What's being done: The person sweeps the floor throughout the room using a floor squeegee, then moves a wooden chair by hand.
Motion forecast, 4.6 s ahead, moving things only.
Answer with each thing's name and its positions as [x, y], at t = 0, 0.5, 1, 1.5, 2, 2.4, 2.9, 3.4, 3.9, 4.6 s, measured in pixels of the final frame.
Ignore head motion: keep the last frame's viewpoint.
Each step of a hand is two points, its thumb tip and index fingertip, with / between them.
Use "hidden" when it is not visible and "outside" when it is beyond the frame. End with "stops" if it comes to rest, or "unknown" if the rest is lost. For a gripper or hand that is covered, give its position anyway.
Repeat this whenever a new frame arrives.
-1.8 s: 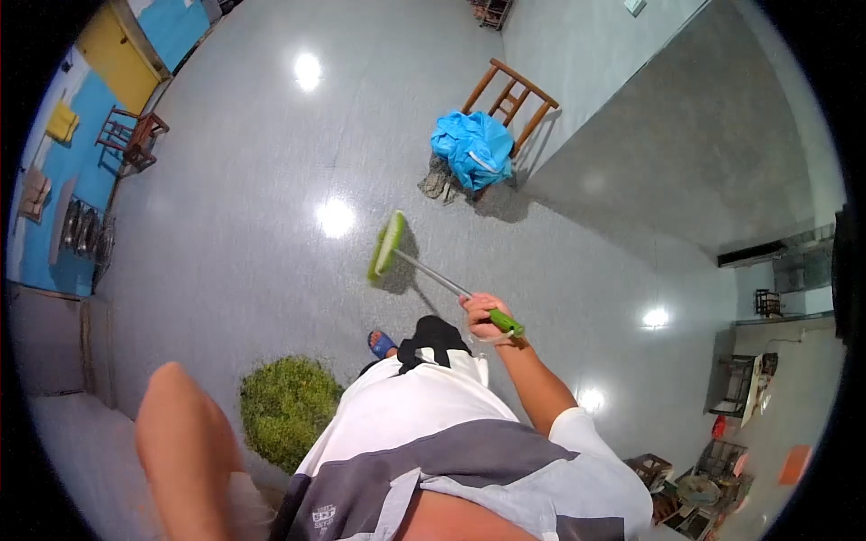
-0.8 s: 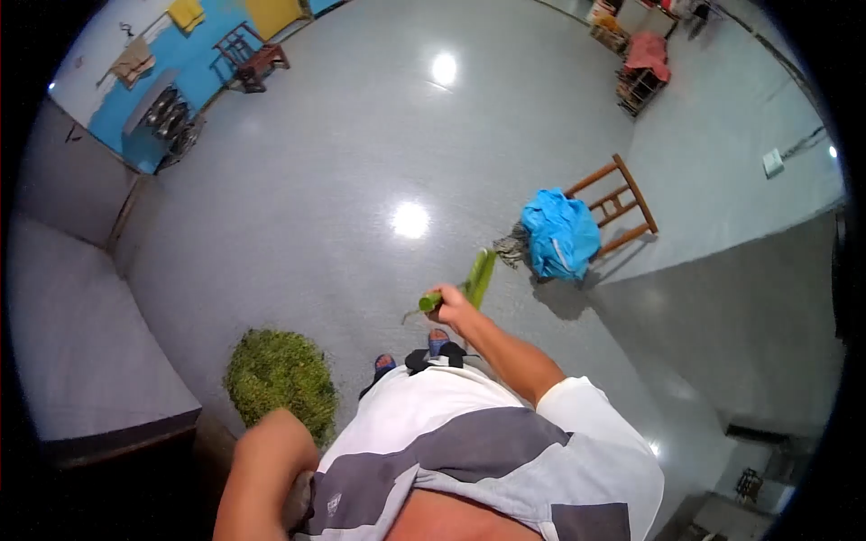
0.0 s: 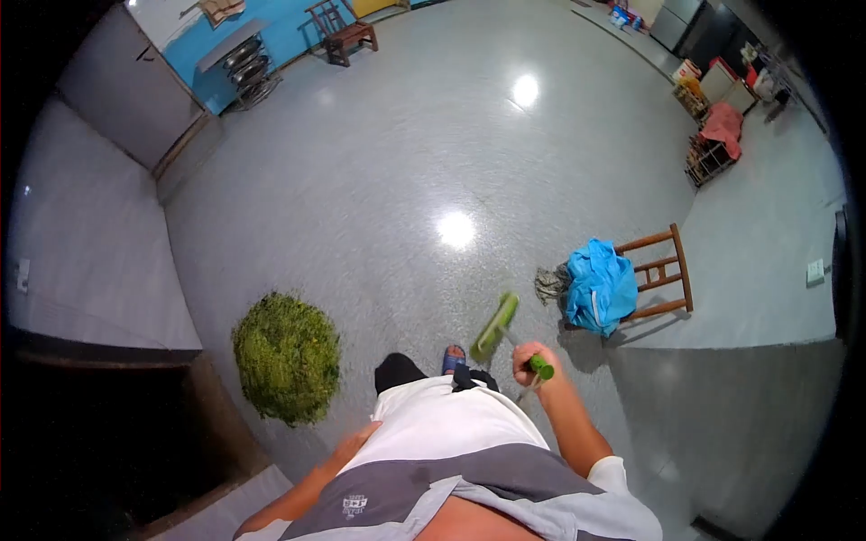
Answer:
green broom with metal handle: [511, 338] [446, 319] [365, 286] [347, 314] [404, 236] [341, 256] [327, 245] [383, 166] [301, 189] [338, 160]
left hand: [375, 447]/[381, 430] [364, 460]/[364, 435] [336, 453]/[330, 419] unknown
right hand: [524, 344]/[526, 347] [433, 312]/[432, 315] [385, 321]/[385, 322] [392, 303]/[382, 315] [425, 242]/[424, 246] [357, 276]/[355, 279] [362, 225]/[356, 233] [396, 164]/[398, 164] [322, 190]/[320, 192] [370, 135]/[362, 142]

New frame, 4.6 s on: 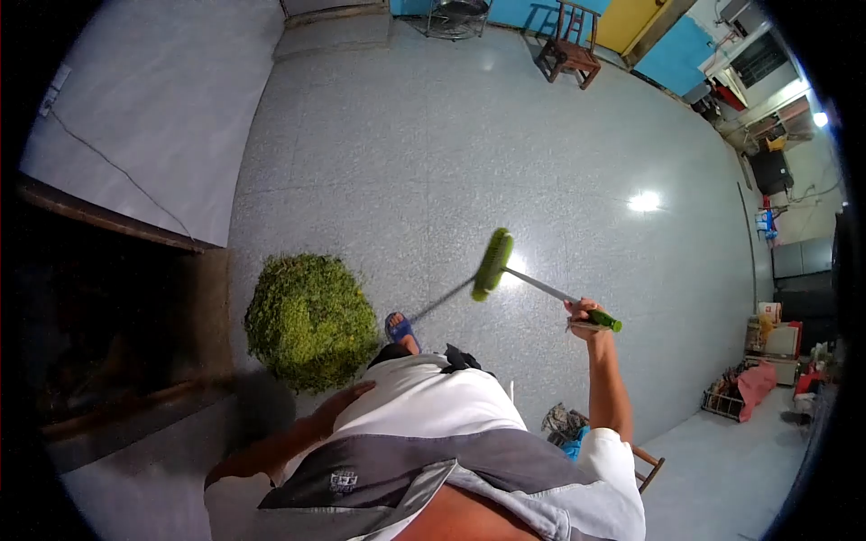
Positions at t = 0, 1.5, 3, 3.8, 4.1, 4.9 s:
green broom with metal handle: [537, 284] [502, 212] [380, 145] [297, 153] [264, 190] [258, 138]
right hand: [584, 298]/[574, 300] [550, 226]/[543, 225] [424, 149]/[416, 151] [314, 175]/[318, 170] [281, 195]/[290, 189] [289, 122]/[285, 126]

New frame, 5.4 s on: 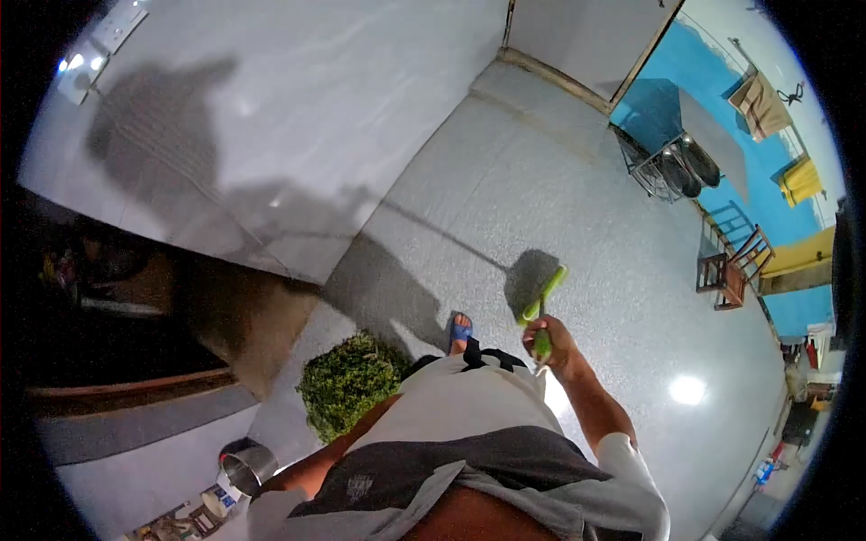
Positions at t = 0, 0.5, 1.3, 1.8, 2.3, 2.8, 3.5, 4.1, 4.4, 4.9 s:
green broom with metal handle: [543, 307] [414, 242] [498, 287] [527, 312] [415, 210] [505, 219] [545, 217] [462, 124] [514, 169] [566, 169]
left hand: [404, 426]/[403, 399] [368, 384]/[369, 356] [263, 170]/[274, 97] [353, 304]/[355, 296] [339, 298]/[338, 293] [387, 274]/[387, 273] [404, 222]/[406, 225] [406, 187]/[405, 187] [394, 186]/[393, 190] [417, 170]/[417, 174]
right hand: [537, 322]/[543, 326] [428, 273]/[421, 275] [527, 333]/[522, 335] [493, 313]/[490, 317] [431, 234]/[424, 236] [548, 249]/[535, 249] [511, 217]/[509, 219] [489, 146]/[485, 146] [554, 206]/[543, 200] [539, 169]/[535, 170]

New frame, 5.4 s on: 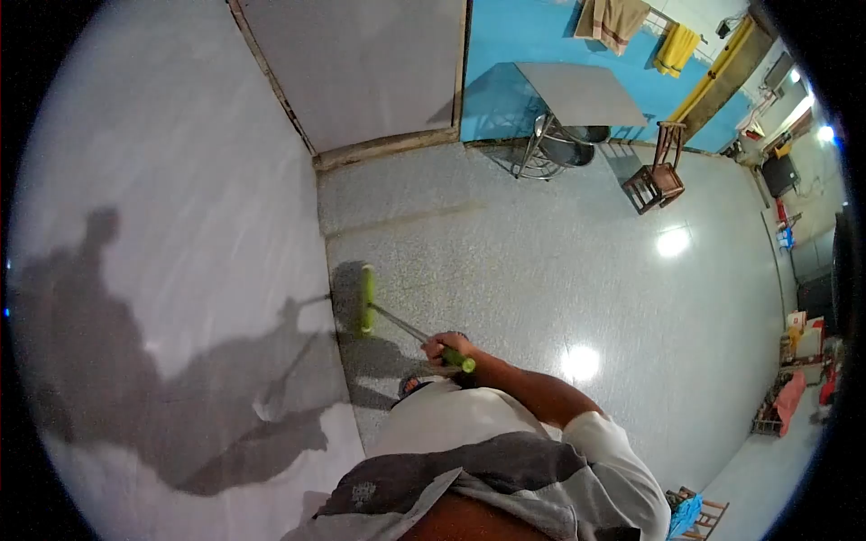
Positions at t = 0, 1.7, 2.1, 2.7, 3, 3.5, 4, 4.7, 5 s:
green broom with metal handle: [405, 326] [352, 244] [413, 248] [455, 219] [393, 174] [377, 152] [482, 190] [486, 149] [468, 134]
right hand: [431, 339]/[432, 346] [385, 256]/[382, 258] [466, 264]/[452, 267] [443, 240]/[446, 243] [407, 202]/[403, 202] [414, 162]/[404, 163] [504, 227]/[500, 226] [491, 173]/[485, 170] [482, 162]/[476, 158]

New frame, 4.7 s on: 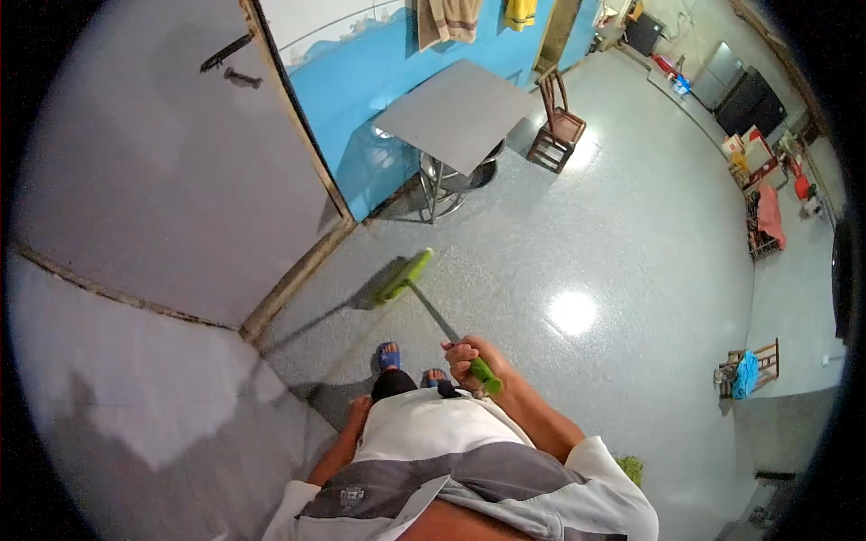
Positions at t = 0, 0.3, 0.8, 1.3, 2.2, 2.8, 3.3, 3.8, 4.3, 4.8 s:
green broom with metal handle: [436, 315] [392, 282] [453, 334] [475, 408] [478, 289] [466, 213] [416, 205] [479, 248] [519, 276] [472, 274]
left hand: [372, 399]/[369, 398] [361, 387]/[359, 387] [357, 353]/[356, 351] [369, 347]/[368, 346] [359, 327]/[360, 328] [374, 300]/[372, 303] [353, 301]/[351, 303] [378, 272]/[377, 273] [385, 268]/[384, 269] [383, 254]/[384, 255]
right hand: [459, 343]/[452, 343] [428, 306]/[420, 306] [476, 376]/[467, 370] [455, 414]/[457, 417] [496, 281]/[504, 286] [466, 237]/[464, 235] [445, 231]/[436, 228] [504, 289]/[493, 287] [506, 304]/[504, 302] [484, 263]/[485, 268]

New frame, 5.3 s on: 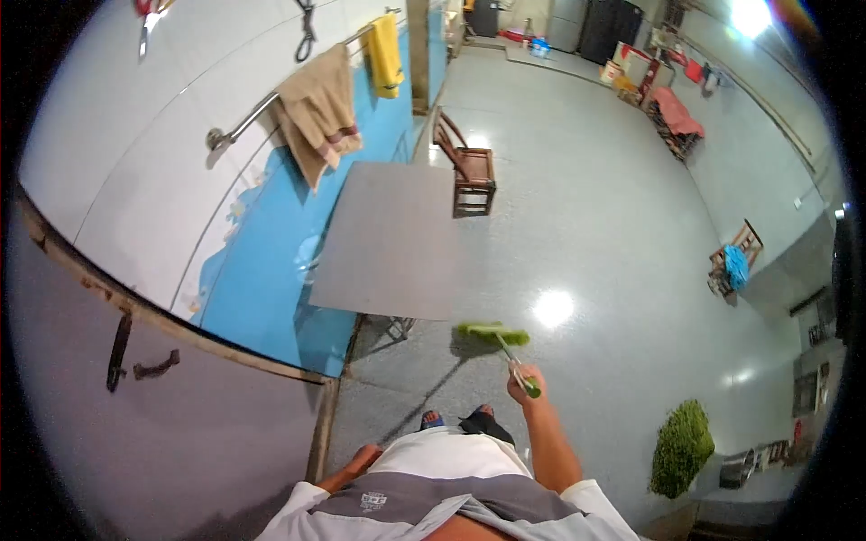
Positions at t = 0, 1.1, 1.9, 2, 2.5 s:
green broom with metal handle: [509, 353] [581, 418] [603, 375] [601, 395] [577, 433]
left hand: [384, 453]/[383, 454] [441, 407]/[438, 405] [478, 375]/[474, 374] [484, 371]/[480, 369] [494, 357]/[492, 356]
right hand: [530, 365]/[533, 373] [567, 398]/[570, 401] [611, 413]/[609, 409] [608, 419]/[607, 417] [586, 417]/[587, 417]

